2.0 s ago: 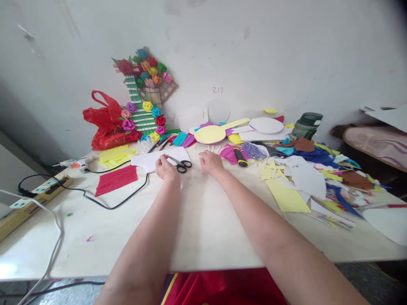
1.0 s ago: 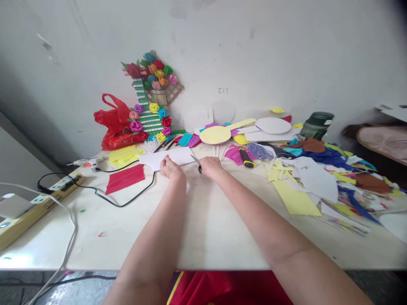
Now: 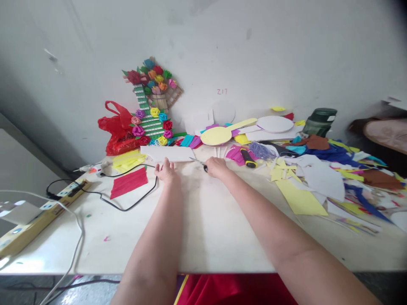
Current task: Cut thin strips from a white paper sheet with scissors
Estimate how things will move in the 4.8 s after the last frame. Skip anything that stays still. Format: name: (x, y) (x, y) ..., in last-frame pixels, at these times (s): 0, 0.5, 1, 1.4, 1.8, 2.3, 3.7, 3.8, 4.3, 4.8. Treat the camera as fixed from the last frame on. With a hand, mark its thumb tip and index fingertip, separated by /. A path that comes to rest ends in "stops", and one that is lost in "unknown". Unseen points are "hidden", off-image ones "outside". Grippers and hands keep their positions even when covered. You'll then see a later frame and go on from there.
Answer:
white paper sheet: (167, 153) (163, 154) (163, 150) (179, 147) (182, 147) (168, 145) (160, 151) stops
black-handled scissors: (202, 164) (202, 165) (212, 161) (213, 157) (215, 153) (210, 156) (201, 163) stops
left hand: (166, 159)/(159, 165) (174, 160)/(174, 162) (170, 158)/(171, 156) (181, 157)/(184, 157) (187, 156)/(189, 157) (192, 157)/(191, 155) (186, 155)/(185, 154) stops
right hand: (210, 170)/(205, 167) (210, 169)/(206, 168) (210, 164)/(208, 159) (206, 156)/(209, 157) (207, 156)/(212, 152) (203, 158)/(208, 155) (195, 162)/(198, 164) (194, 162)/(198, 164) stops

